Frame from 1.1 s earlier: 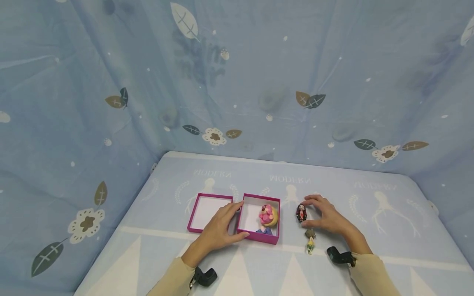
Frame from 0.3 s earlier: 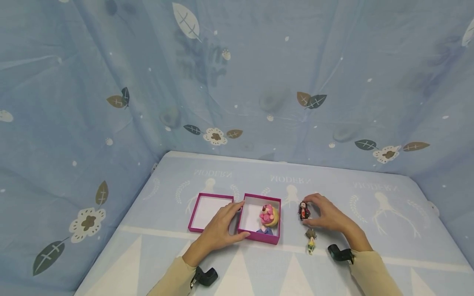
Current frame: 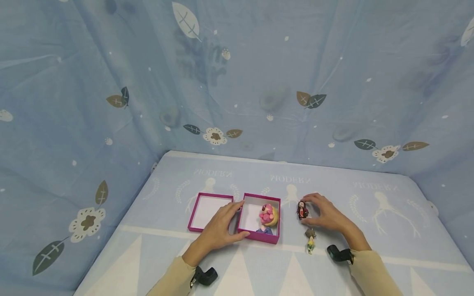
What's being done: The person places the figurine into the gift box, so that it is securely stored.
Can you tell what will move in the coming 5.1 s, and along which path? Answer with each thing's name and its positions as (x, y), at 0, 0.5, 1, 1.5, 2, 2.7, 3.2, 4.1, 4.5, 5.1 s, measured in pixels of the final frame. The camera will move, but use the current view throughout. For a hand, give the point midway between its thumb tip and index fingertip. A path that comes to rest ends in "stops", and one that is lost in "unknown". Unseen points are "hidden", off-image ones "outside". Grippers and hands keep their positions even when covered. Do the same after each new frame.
black-haired figurine in red and black: (302, 210) (301, 206) (294, 204) (287, 203) (278, 203) (267, 206) (265, 206) (256, 209) stops
right hand: (300, 212) (299, 209) (291, 206) (285, 205) (275, 205) (264, 209) (261, 209) (253, 212) stops

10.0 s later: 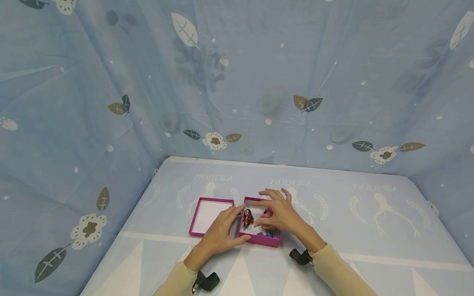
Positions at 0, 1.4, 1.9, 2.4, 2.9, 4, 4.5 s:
small yellow figurine with gray-brown head: hidden (311, 240) (311, 240) (311, 240) (313, 238) (299, 215) (275, 213)
right hand: (252, 216) (309, 234) (308, 243) (309, 244) (309, 242) (295, 218) (271, 216)

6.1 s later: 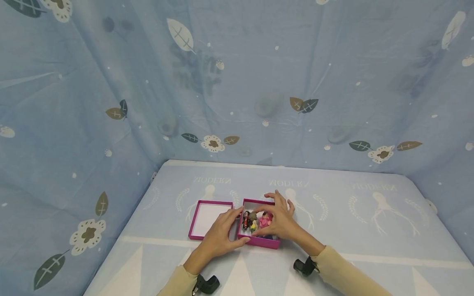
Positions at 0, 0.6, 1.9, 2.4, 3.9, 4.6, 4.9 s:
left hand: (244, 223) (244, 223) (244, 224) (244, 224) (199, 217) (191, 220) (190, 221)
right hand: (252, 225) (254, 228) (253, 228) (253, 229) (237, 220) (202, 238) (197, 241)

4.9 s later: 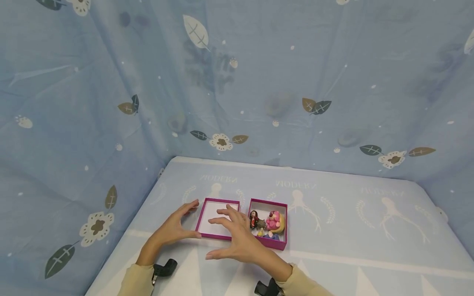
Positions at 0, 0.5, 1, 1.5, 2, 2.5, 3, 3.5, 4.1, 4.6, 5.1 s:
magenta gift box lid with white interior: (218, 219) (218, 219) (218, 219) (218, 219) (218, 219) (218, 219) (215, 218) (213, 215) (214, 209) (229, 201) (252, 191)
left hand: (197, 218) (197, 220) (198, 222) (199, 223) (198, 222) (198, 223) (197, 223) (195, 219) (195, 213) (208, 205) (233, 194)
right hand: (205, 239) (202, 238) (204, 238) (208, 234) (219, 224) (224, 222) (223, 222) (222, 219) (225, 214) (240, 206) (265, 196)

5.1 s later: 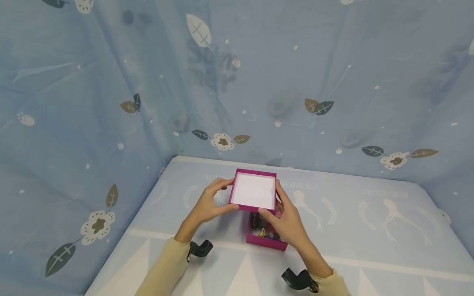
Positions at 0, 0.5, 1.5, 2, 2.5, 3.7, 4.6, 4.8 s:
magenta gift box lid with white interior: (253, 191) (266, 189) (270, 189) (271, 188) (271, 185) (273, 180) (273, 183) (273, 186)
left hand: (234, 194) (247, 192) (253, 194) (252, 194) stops
right hand: (267, 196) (285, 192) (287, 196) (287, 194) (288, 192) (290, 190) (294, 192) (294, 195)

